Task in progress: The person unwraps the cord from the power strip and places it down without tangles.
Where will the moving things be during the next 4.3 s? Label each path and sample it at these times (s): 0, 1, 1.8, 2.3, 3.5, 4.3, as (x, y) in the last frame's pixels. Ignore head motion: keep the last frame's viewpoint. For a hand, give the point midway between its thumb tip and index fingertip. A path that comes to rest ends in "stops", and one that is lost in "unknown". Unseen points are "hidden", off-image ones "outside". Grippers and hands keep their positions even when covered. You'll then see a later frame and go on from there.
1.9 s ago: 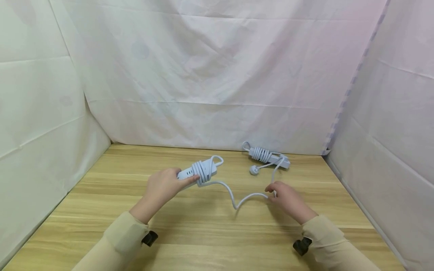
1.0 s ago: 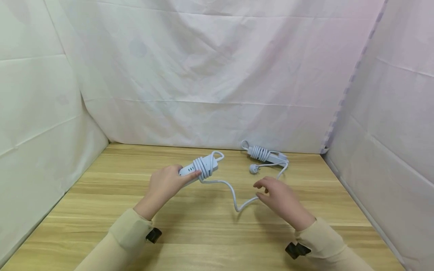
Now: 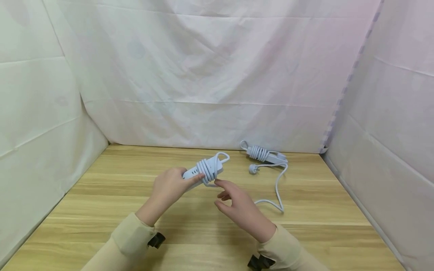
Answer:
white power strip with cord: (195, 172) (197, 179) (198, 180) (195, 177) (197, 191) (189, 185)
left hand: (196, 181) (204, 180) (203, 185) (199, 184) (199, 201) (194, 192)
right hand: (215, 193) (214, 196) (212, 196) (211, 191) (229, 180) (235, 187)

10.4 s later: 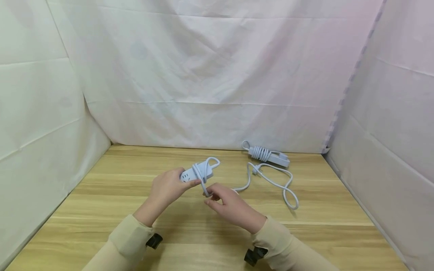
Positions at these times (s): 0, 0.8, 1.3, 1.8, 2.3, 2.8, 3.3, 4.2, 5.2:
white power strip with cord: (188, 175) (186, 179) (188, 183) (187, 185) (183, 181) (179, 179) (178, 178) (178, 182) (176, 191)
left hand: (192, 183) (190, 188) (194, 193) (193, 192) (190, 187) (185, 185) (183, 184) (185, 187) (183, 199)
right hand: (204, 200) (211, 184) (220, 176) (227, 175) (233, 178) (236, 182) (240, 187) (248, 191) (259, 174)

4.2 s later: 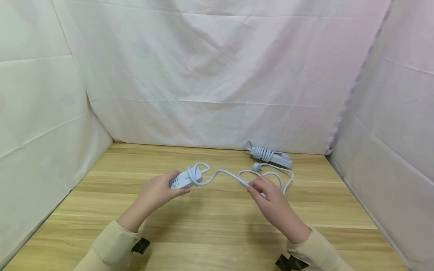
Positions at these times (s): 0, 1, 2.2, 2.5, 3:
white power strip with cord: (179, 181) (176, 189) (170, 181) (171, 179) (173, 178)
left hand: (185, 186) (184, 198) (177, 186) stops
right hand: (249, 191) (261, 173) (268, 174) (263, 175) (257, 174)

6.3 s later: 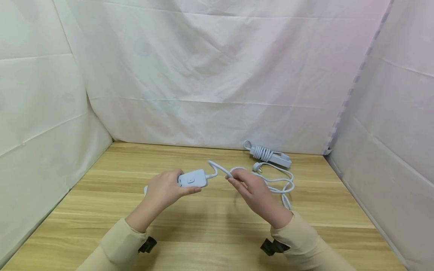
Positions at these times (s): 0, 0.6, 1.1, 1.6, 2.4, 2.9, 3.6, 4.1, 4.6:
white power strip with cord: (185, 180) (183, 187) (179, 190) (177, 188) (172, 186) (167, 186) (164, 186) (168, 185) (169, 183)
left hand: (191, 186) (187, 195) (181, 195) (180, 193) (173, 190) (167, 192) (165, 191) (168, 188) (168, 187)
right hand: (229, 182) (238, 183) (231, 189) (223, 191) (254, 190) (281, 190) (281, 204) (270, 208) (261, 208)

